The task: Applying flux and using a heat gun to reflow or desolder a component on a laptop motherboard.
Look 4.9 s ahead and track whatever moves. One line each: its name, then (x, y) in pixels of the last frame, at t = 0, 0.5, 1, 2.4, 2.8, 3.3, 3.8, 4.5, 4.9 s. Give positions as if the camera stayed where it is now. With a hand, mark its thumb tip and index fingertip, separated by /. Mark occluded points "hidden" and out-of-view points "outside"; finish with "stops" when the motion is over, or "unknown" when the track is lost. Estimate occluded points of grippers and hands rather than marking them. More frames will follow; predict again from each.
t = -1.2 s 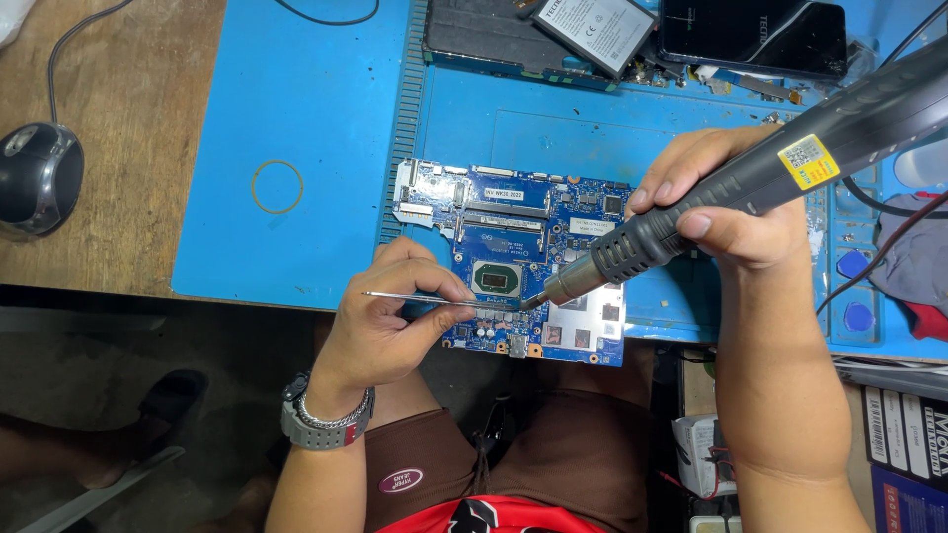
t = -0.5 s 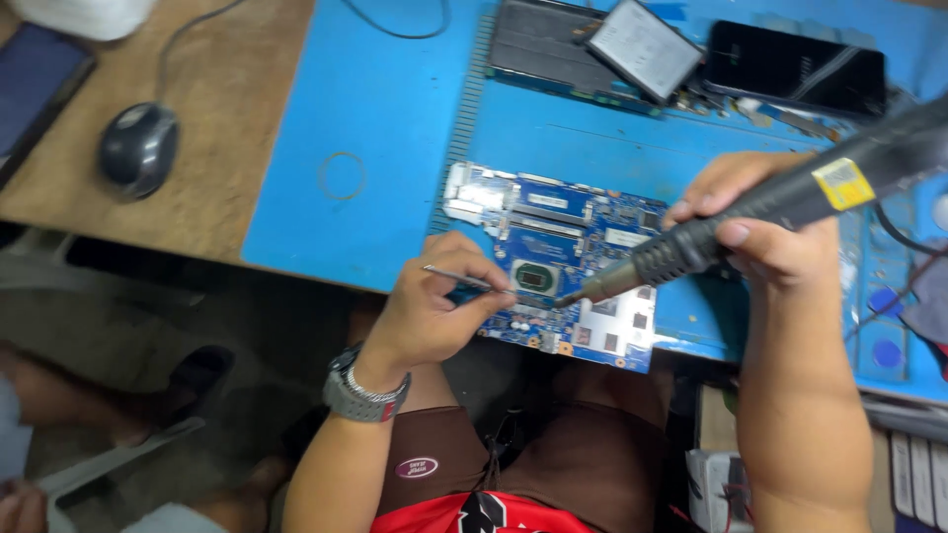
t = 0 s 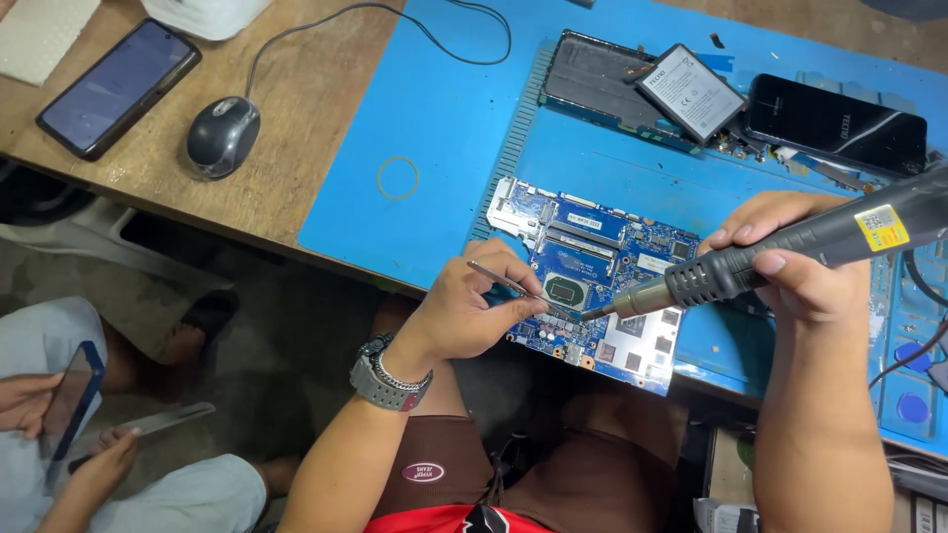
metal tweezers: (511, 284) (499, 279) (364, 137) (357, 167) (357, 167) (357, 167) (362, 153) (378, 180) (492, 275)
black heat gun with yellow label: (792, 249) (795, 247) (795, 237) (771, 249) (775, 249) (777, 245) (799, 238) (813, 233) (815, 236)
left hand: (544, 306)/(538, 298) (529, 296)/(528, 284) (353, 162)/(336, 181) (166, 77)/(124, 28) (164, 83)/(121, 29) (154, 60)/outside (347, 170)/(343, 163) (402, 212)/(405, 187) (526, 294)/(525, 277)
right hand: (756, 258)/(746, 242) (756, 253)/(744, 237) (789, 234)/(768, 217) (775, 242)/(756, 225) (777, 240)/(759, 223) (777, 239)/(758, 223) (766, 241)/(751, 226) (751, 247)/(739, 230) (758, 252)/(744, 234)

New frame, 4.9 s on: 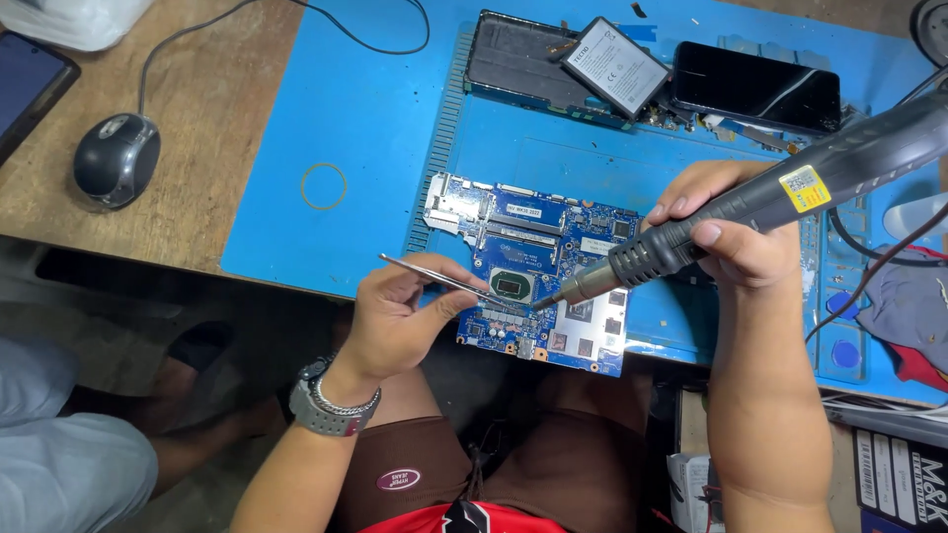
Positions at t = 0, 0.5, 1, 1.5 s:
metal tweezers: (441, 278) (459, 291) stops
left hand: (474, 297)/(471, 280) (483, 302)/(486, 290) stops

